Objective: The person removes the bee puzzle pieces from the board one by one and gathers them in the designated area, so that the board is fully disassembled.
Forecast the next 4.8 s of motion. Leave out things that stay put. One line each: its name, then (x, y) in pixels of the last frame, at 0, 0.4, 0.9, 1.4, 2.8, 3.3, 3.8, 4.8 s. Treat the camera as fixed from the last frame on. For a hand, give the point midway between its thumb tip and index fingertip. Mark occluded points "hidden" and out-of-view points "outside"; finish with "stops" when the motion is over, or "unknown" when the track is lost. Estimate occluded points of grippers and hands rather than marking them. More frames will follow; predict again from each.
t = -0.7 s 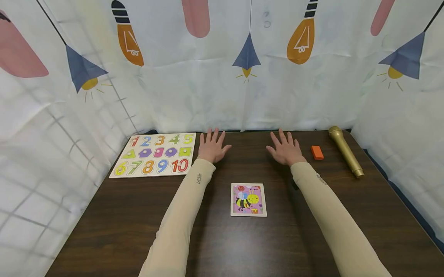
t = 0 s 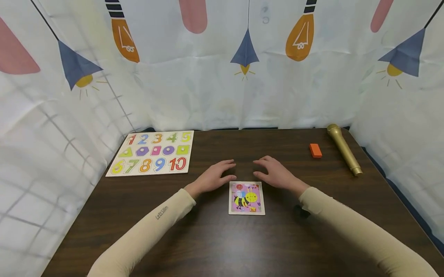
left hand: (229, 172) (227, 192) stops
right hand: (248, 169) (234, 186) (229, 191) stops

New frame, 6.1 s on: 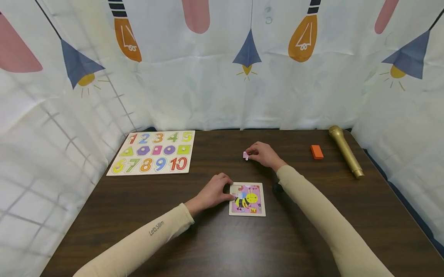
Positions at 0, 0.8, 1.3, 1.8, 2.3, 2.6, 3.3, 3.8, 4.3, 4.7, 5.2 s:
right hand: (241, 155) (241, 155) (241, 155) (241, 162) (238, 187) (237, 191) stops

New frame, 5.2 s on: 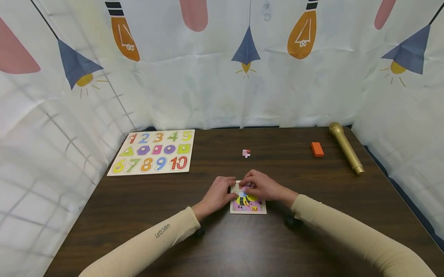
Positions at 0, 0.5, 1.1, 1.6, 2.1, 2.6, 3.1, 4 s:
pink edge puzzle piece with red tab: (246, 186) (246, 187) (245, 186) (252, 170) (263, 157) (259, 153) stops
right hand: (235, 191) (235, 191) (235, 189) (244, 173) (255, 158) (251, 154) stops

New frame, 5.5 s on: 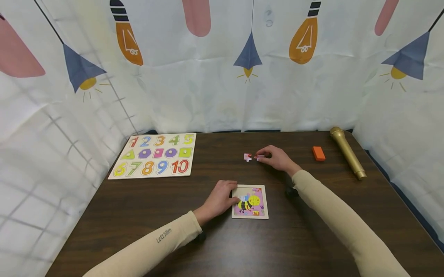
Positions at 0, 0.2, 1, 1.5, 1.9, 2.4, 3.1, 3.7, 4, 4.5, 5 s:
right hand: (252, 158) (249, 168) (249, 195) (249, 198) stops

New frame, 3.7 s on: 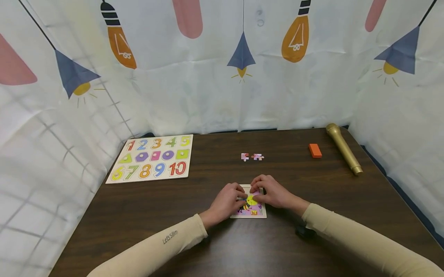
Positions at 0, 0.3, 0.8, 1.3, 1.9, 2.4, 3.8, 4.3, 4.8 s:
pink corner puzzle piece with small motif: (256, 191) (256, 191) (256, 191) (256, 191) (257, 191) (257, 190) (274, 158) stops
right hand: (246, 199) (246, 199) (246, 199) (246, 199) (248, 198) (248, 197) (267, 158) stops

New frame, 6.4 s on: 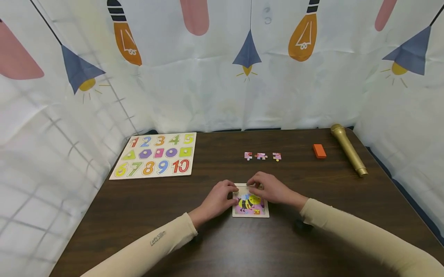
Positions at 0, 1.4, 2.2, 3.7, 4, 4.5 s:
puzzle piece with bee wing and stripes: (241, 199) (240, 199) (241, 198) (244, 191) (248, 175) (250, 167)
right hand: (243, 191) (235, 203) (233, 203) (237, 193) (241, 177) (243, 168)

